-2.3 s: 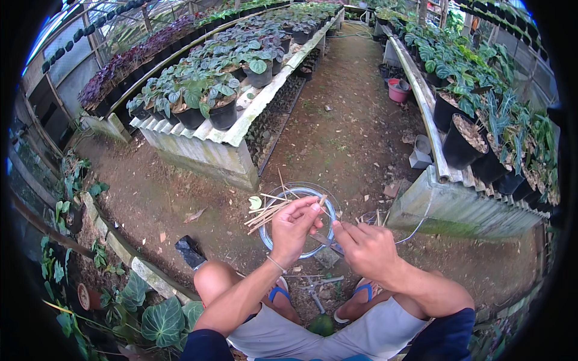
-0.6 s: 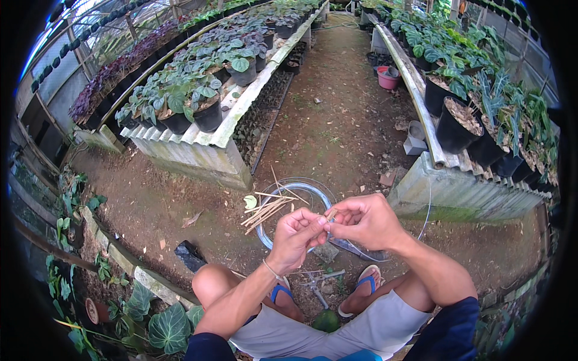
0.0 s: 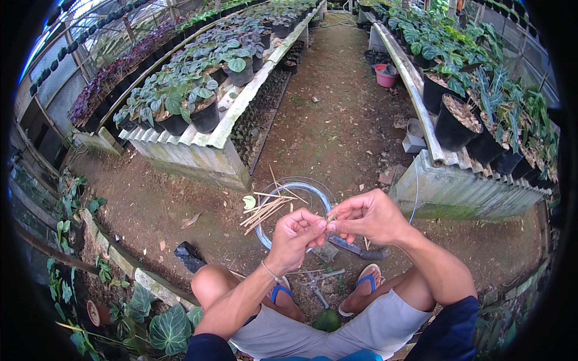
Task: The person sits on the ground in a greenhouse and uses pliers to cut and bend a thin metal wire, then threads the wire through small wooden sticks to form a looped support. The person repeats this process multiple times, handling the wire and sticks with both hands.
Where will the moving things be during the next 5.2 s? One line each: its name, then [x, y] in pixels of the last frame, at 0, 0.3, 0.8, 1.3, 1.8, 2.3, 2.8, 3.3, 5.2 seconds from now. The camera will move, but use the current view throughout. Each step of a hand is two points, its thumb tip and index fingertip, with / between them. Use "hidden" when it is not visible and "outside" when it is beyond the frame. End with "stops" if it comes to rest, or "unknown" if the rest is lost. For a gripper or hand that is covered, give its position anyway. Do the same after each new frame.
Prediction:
small wooden stick: [329, 220] [330, 220] [324, 219] [322, 215] [325, 215] [328, 215] [330, 216] [329, 216] [265, 215]
length of thin metal wire: [410, 222] [411, 225] [375, 266] [383, 236] [406, 230] [404, 232] [409, 237] [408, 238] [326, 180]
left hand: [322, 222]/[321, 224] [323, 224]/[322, 222] [317, 221]/[317, 212] [316, 218]/[316, 208] [320, 220]/[319, 207] [321, 223]/[323, 214] [321, 224]/[324, 216] [324, 221]/[325, 211] [250, 181]/[254, 174]
right hand: [331, 225]/[328, 220] [331, 226]/[328, 221] [328, 228]/[323, 219] [323, 226]/[319, 215] [328, 223]/[324, 216] [329, 224]/[325, 222] [330, 226]/[329, 224] [331, 225]/[331, 225] [325, 298]/[332, 280]

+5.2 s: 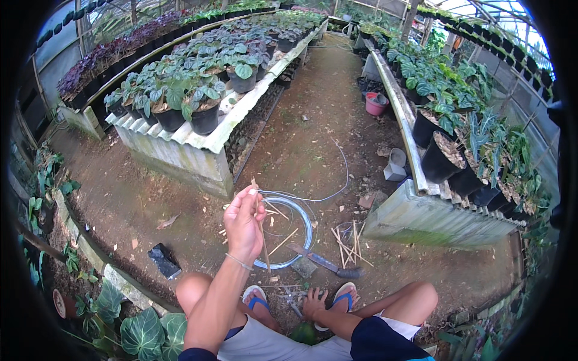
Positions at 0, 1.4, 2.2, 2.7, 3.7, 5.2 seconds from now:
small wooden stick: [261, 227] [279, 244] [273, 237] stops
length of thin metal wire: [325, 199] [354, 235] [363, 210] [358, 218] [357, 222] [354, 222]
grey-handled pliers: [293, 298] [350, 210] [336, 215] [346, 209] [353, 206] [340, 223]
left hand: [251, 191]/[254, 185] [268, 204]/[277, 201] [250, 199]/[259, 196] stops
right hand: [299, 313]/[307, 296] [368, 227]/[362, 217] [346, 262]/[340, 250] [348, 259]/[347, 248] [356, 243]/[350, 236] [362, 241]/[361, 232]

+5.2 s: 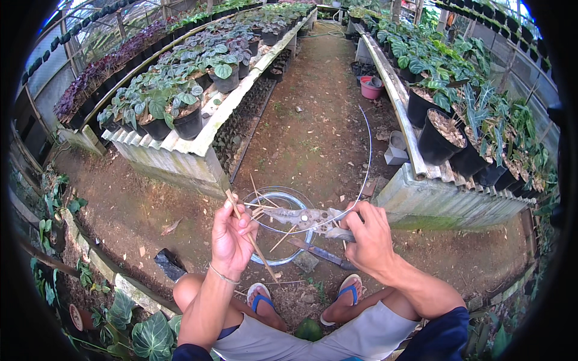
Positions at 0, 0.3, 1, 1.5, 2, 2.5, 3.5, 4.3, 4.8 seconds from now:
small wooden stick: [251, 237] [257, 241] [312, 250] [316, 255] [308, 246] [311, 248] [322, 254] stops
length of thin metal wire: [339, 217] [345, 231] [369, 313] [373, 330] [368, 315] [367, 334] [375, 325] [369, 328] [370, 328]
grey-handled pliers: [312, 220] [336, 211] [330, 214] [325, 221] [321, 222] [318, 228] [324, 222] [333, 213] [331, 215]
left hand: [225, 202]/[233, 197] [234, 206]/[244, 201] [306, 251]/[317, 244] [306, 255]/[315, 250] [300, 248]/[309, 242] [304, 250]/[314, 246] [316, 254]/[325, 249] stops
right hand: [351, 236]/[348, 226] [358, 238]/[348, 231] [350, 255]/[337, 245] [344, 260]/[331, 250] [343, 270]/[337, 253] [344, 272]/[328, 258] [331, 250]/[336, 227] [350, 233]/[353, 204] [347, 237]/[349, 193]

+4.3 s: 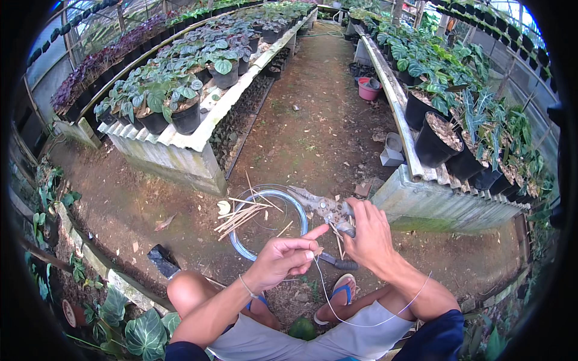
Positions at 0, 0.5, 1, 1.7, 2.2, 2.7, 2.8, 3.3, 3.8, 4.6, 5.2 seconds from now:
small wooden stick: [317, 252] [319, 253] [268, 244] [271, 243] stops
length of thin metal wire: [367, 327] [368, 327] [360, 260] [353, 215] [359, 205] [361, 209] [360, 207] [356, 204] [355, 198] [350, 182] [352, 184]
grey-handled pliers: [331, 211] [329, 213] [327, 217] [297, 226] [296, 225] [297, 226] [297, 226] [295, 228] [295, 229] stops
left hand: [310, 254]/[321, 249] [311, 256]/[321, 251] [257, 211]/[269, 200] [247, 205]/[260, 197] [248, 207]/[257, 200] [249, 206]/[256, 201] [249, 206]/[255, 203] [249, 208]/[257, 203] [251, 209]/[257, 205] stops
right hand: [347, 232]/[350, 203] [344, 236]/[348, 192] [342, 236]/[346, 198] [314, 248]/[320, 211] [313, 247]/[318, 213] [314, 251]/[318, 213] [315, 251]/[318, 214] [312, 254]/[316, 216] [310, 257]/[316, 220] [309, 257]/[316, 224] [312, 256]/[318, 238]

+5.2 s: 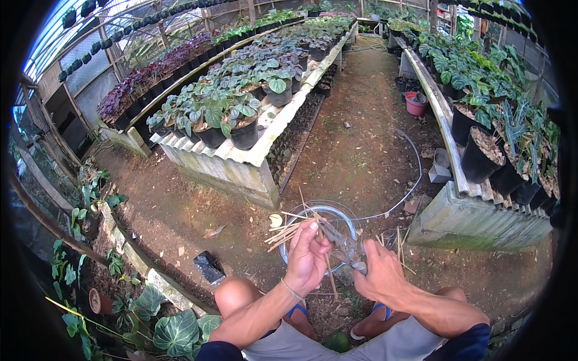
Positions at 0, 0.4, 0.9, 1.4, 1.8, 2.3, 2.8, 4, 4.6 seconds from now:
small wooden stick: [326, 256] [326, 254] [326, 256] [325, 255] [314, 255] [325, 245] [303, 229] [304, 261] [306, 261]
length of thin metal wire: [403, 200] [407, 210] [402, 208] [406, 208] [392, 237] [400, 290] [375, 251] [357, 286] [357, 293]
grey-handled pliers: [348, 246] [348, 248] [351, 249] [350, 246] [363, 241] [391, 236] [384, 278] [383, 248] [384, 250]
left hand: [311, 226]/[316, 220] [312, 226]/[318, 220] [314, 227]/[319, 221] [313, 225]/[316, 221] [307, 220]/[313, 217] [334, 237]/[340, 236] [312, 217]/[317, 216] [341, 252]/[342, 251] [343, 255]/[344, 251]
right hand: [361, 269]/[368, 252] [359, 271]/[368, 251] [361, 270]/[371, 253] [360, 268]/[369, 244] [382, 260]/[385, 229] [414, 246]/[411, 215] [415, 284]/[397, 262] [412, 256]/[399, 224] [414, 256]/[401, 229]

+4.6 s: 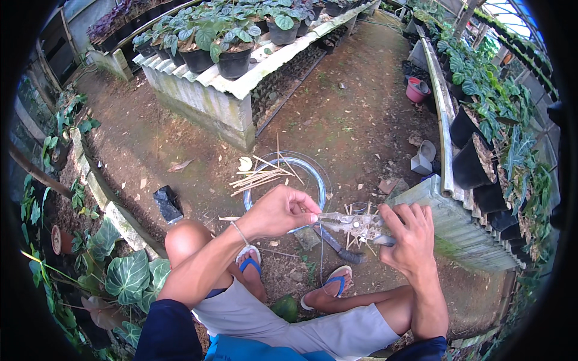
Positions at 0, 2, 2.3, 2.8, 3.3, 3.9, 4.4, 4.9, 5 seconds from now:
small wooden stick: [273, 218] [277, 210] [276, 208] [281, 212] [278, 211] [280, 209] [280, 210] [285, 215] [285, 219]
length of thin metal wire: [322, 266] [330, 201] [330, 198] [332, 196] [331, 185] [331, 182] [333, 189] hidden hidden
grey-handled pliers: [361, 226] [366, 231] [368, 235] [376, 222] [365, 226] [368, 231] [376, 224] [373, 223] [371, 226]
left hand: [316, 219]/[316, 214] [326, 224]/[326, 213] [325, 227]/[323, 219] [327, 220]/[322, 212] [324, 219]/[319, 209] [328, 227]/[320, 216] stops
right hand: [391, 242]/[385, 208] [392, 251]/[386, 222] [393, 255]/[386, 228] [395, 246]/[392, 208] [388, 248]/[385, 211] [390, 250]/[386, 218] [395, 248]/[392, 216] [400, 240]/[400, 199] [398, 243]/[399, 201]

